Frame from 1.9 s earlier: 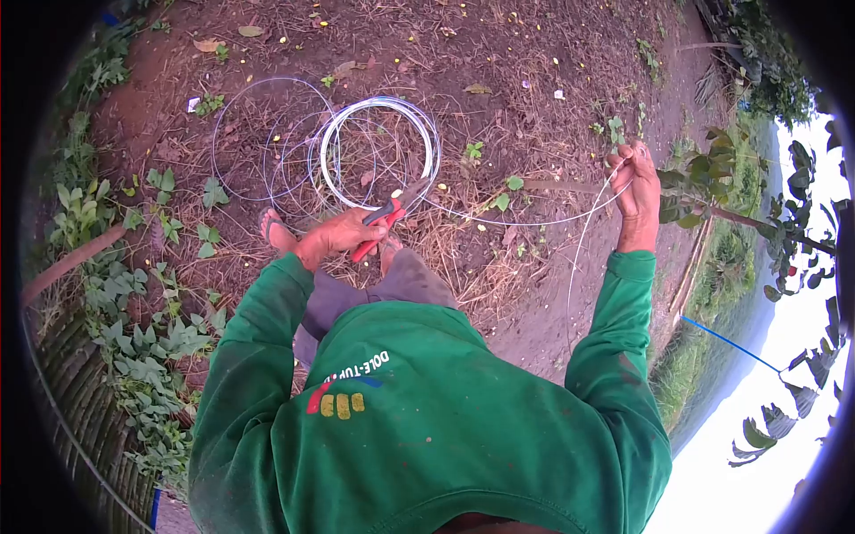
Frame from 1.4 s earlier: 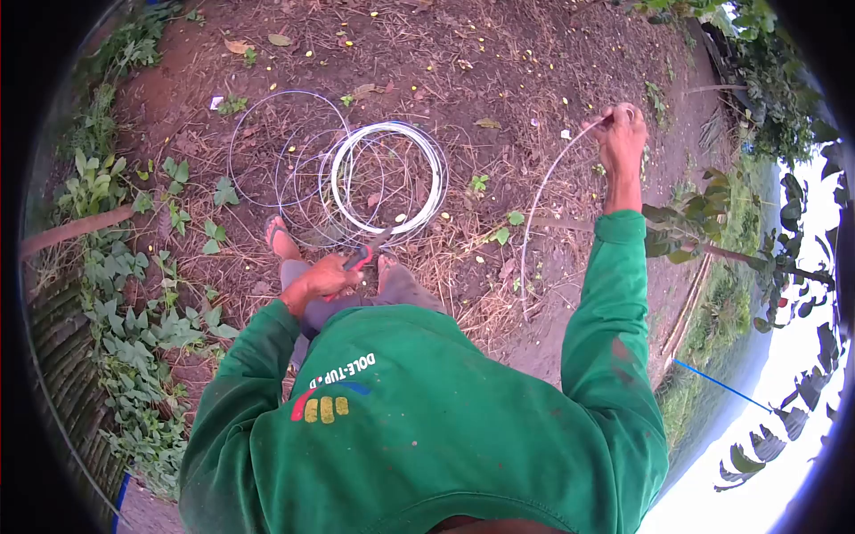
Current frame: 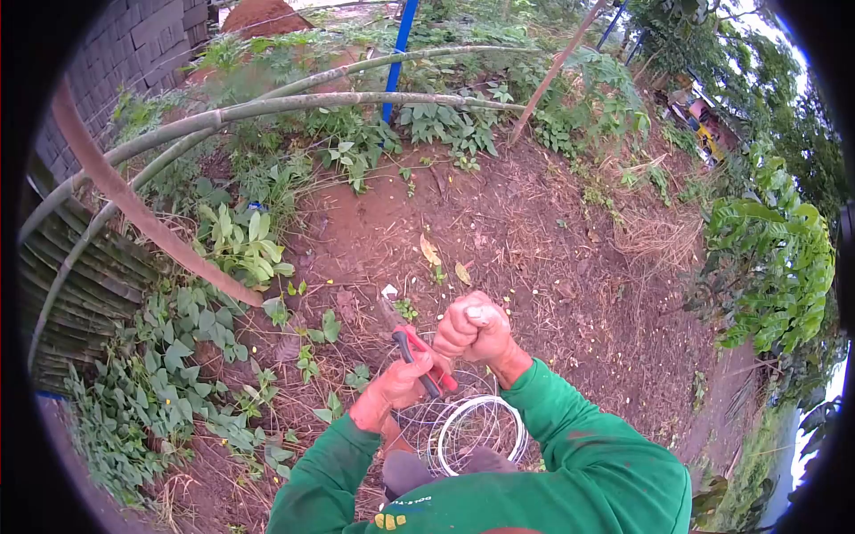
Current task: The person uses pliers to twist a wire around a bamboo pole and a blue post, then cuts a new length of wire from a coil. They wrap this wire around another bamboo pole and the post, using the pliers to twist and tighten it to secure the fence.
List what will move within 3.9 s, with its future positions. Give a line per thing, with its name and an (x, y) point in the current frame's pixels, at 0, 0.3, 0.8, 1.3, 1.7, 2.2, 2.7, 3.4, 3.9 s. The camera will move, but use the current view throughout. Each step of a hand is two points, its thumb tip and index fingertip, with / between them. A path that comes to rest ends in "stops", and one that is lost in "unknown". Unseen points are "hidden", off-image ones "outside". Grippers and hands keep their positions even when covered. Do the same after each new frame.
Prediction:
red and black pliers: (412, 347) (431, 268) (538, 174) (515, 168) (434, 55) outside (376, 6) stops
cut length of wire: hidden (479, 295) (577, 169) (597, 152) (533, 92) (531, 82) (493, 45) (471, 14) (476, 17)
left hand: (433, 356)/(452, 355) (449, 310)/(458, 304) (556, 202)/(549, 212) (524, 183)/(514, 185) (441, 53)/(431, 60) outside (378, 9)/(371, 15) (474, 21)/(467, 24) (475, 20)/(471, 18)
right hand: (479, 309)/(483, 332) (504, 234)/(503, 265) (577, 137)/(575, 156) (625, 113)/(623, 123) (548, 62)/(551, 72) (531, 57)/(531, 68) (512, 37)/(508, 43) (481, 12)/(477, 6) (482, 16)/(482, 17)

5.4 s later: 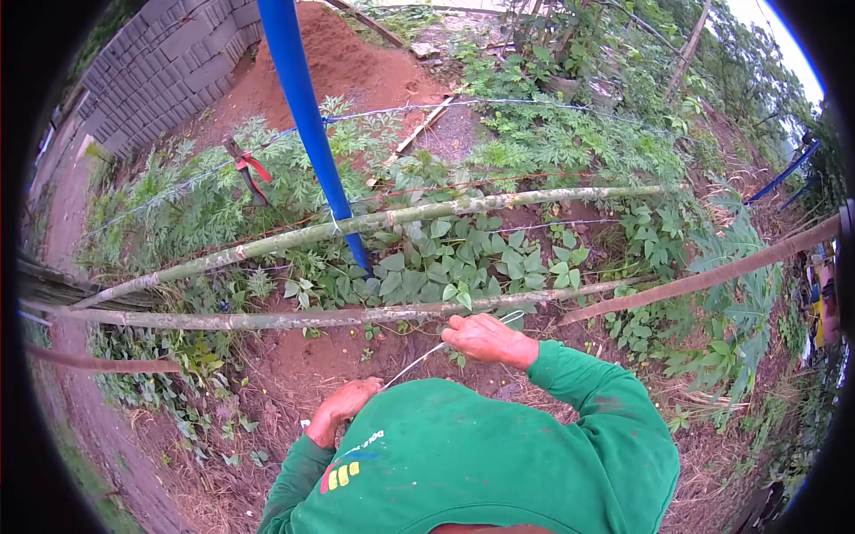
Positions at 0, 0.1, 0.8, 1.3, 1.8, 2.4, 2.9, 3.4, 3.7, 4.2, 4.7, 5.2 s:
cut length of wire: (430, 352) (429, 354) (425, 365) (424, 372) (399, 262) (453, 252) (453, 246) (443, 258) (431, 266) (428, 257) (481, 277) (481, 242)
left hand: (380, 384)/(386, 386) (384, 389)/(391, 391) (366, 390)/(349, 393) (330, 384)/(319, 384) (403, 349)/(411, 345) (399, 365)/(407, 379) (397, 360)/(412, 369) (381, 369)/(395, 376) (366, 366)/(375, 369) (359, 350)/(365, 349) (384, 383)/(407, 381) (373, 357)/(376, 335)
right hand: (458, 343)/(461, 338) (459, 343)/(461, 339) (449, 361)/(454, 352) (465, 361)/(465, 353) (402, 297)/(402, 296) (454, 247)/(455, 246) (477, 206)/(450, 189) (500, 227)/(435, 162) (493, 243)/(437, 173) (499, 256)/(463, 186) (586, 230)/(533, 165) (549, 186)/(546, 171)

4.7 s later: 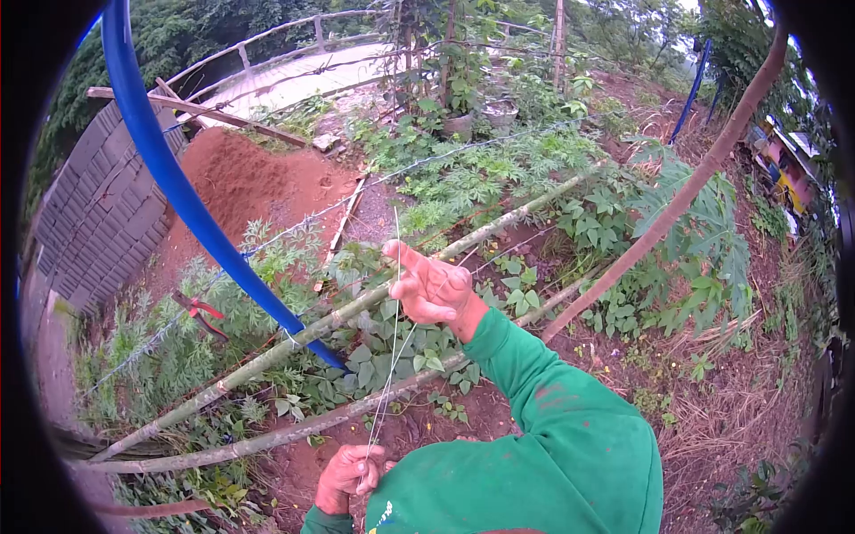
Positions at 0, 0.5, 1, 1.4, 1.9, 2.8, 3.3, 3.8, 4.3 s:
cut length of wire: (393, 354) (386, 324) (405, 349) (406, 340) (398, 331) (431, 337) (419, 336) (382, 341) (406, 321)
left hand: (362, 463)/(382, 456) (346, 445)/(340, 426) (362, 444)/(368, 453) (376, 426)/(385, 448) (332, 417)/(327, 422) (398, 447)/(406, 451) (382, 421)/(387, 422) (356, 416)/(357, 417) (384, 425)/(390, 425)
right hand: (456, 282)/(388, 249) (421, 254)/(410, 244) (427, 253)/(420, 258) (413, 295)/(403, 288) (433, 252)/(423, 252) (465, 258)/(435, 262) (430, 233)/(430, 252) (427, 243)/(423, 257) (457, 218)/(436, 220)

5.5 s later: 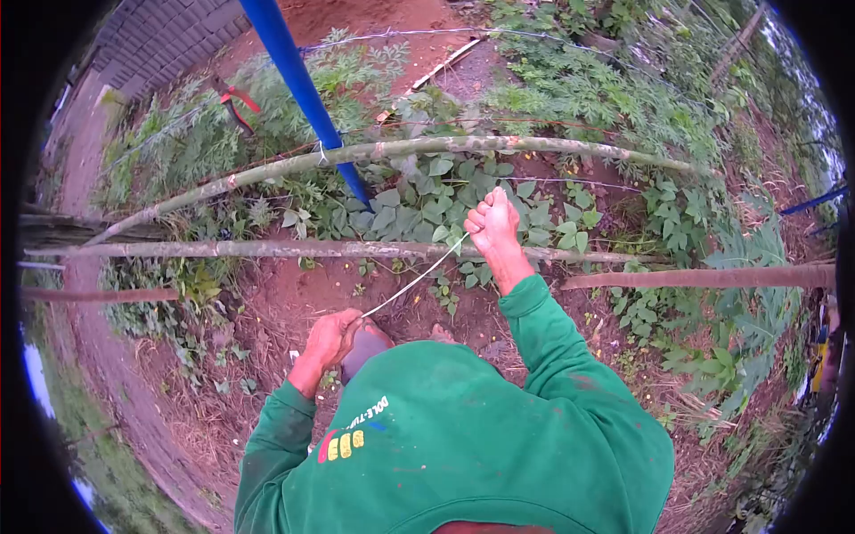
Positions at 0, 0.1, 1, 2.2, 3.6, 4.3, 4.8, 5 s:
cut length of wire: (421, 276) (409, 297) (233, 264) (182, 205) hidden (260, 263) (467, 300) (583, 304)
long grey-green bamboo pole: (341, 248) (341, 248) (298, 254) (388, 248) (399, 255) (383, 264) (437, 259) (437, 259)
left hand: (358, 323)/(361, 316) (358, 346)/(359, 342) (259, 339)/(275, 347) (239, 258)/(227, 249) (265, 229)/(271, 237) (285, 246)/(288, 256) (455, 323)/(438, 322) (560, 324)/(545, 325)
right hand: (495, 189)/(490, 201) (472, 200)/(460, 213) (432, 240)/(419, 241) (463, 244)/(438, 244) (506, 251)/(500, 255) (528, 379)/(523, 391) (607, 390)/(612, 383) (632, 403)/(637, 393)

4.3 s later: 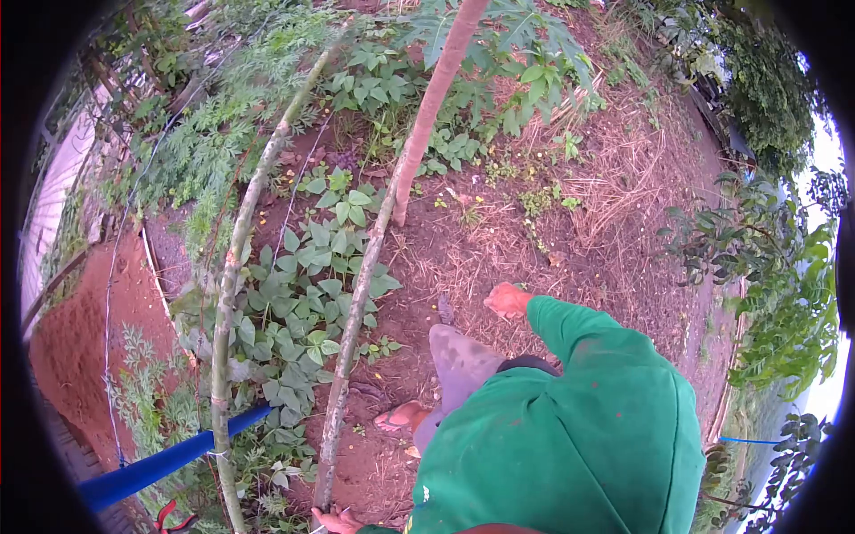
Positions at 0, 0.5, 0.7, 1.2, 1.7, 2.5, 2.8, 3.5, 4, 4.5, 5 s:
cut length of wire: (321, 527) (383, 349) (419, 226) (434, 167) (411, 114) (408, 118) (412, 100) (429, 66) (432, 18) (451, 24) (512, 46)
long grey-green bamboo pole: (337, 400) (341, 349) (341, 349) (341, 349) (341, 349) (402, 151) (407, 125) (434, 68) (439, 18) (418, 2) (219, 207)
left hand: (305, 502)/(315, 499) (403, 369)/(400, 384) (431, 262)/(428, 278) (449, 193)/(450, 199) (426, 119)/(426, 131) (411, 128)/(406, 133) (415, 110)/(407, 117) (436, 68)/(429, 73) (434, 22)/(432, 30) outside (575, 102)/(570, 114)
right hand: (481, 304)/(492, 310) (519, 216)/(513, 207) (541, 192)/(532, 182) (484, 78)/(477, 75) (475, 44)/(463, 42) (482, 29)/(467, 22) (484, 29)/(468, 22) (487, 29)/(472, 22) (484, 23)/(470, 18) outside outside

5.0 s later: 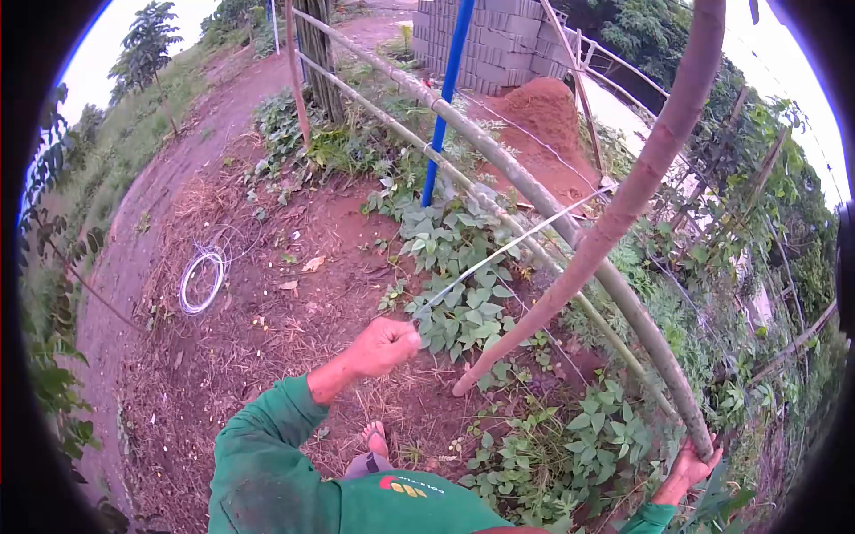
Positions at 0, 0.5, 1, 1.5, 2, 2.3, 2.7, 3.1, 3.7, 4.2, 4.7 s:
cut length of wire: (501, 251) (388, 121) (454, 84) (504, 57) (518, 59) (477, 72) (431, 91) outside (479, 27) (478, 56) (456, 32)
long grey-green bamboo pole: (501, 158) (584, 151) (486, 96) (496, 43) (500, 41) (467, 29) (451, 25) stops
left hand: (420, 338)/(413, 355) (395, 122)/(415, 130) (471, 79)/(487, 92) (531, 59)/(543, 74) (562, 60)/(565, 74) (550, 79)/(558, 88) (390, 102)/(395, 104) (364, 12)/(369, 7) outside/(464, 0) (478, 15)/(486, 17) outside
right hand: (722, 447)/(715, 432) (774, 460)/(768, 446) (683, 445)/(676, 451) (483, 334)/(485, 342) (458, 39)/(460, 22) (476, 29)/(475, 23) (474, 28)/(472, 22) (472, 33)/(470, 22) (470, 26)/(468, 21) (464, 31)/(463, 22) (458, 33)/(464, 22)

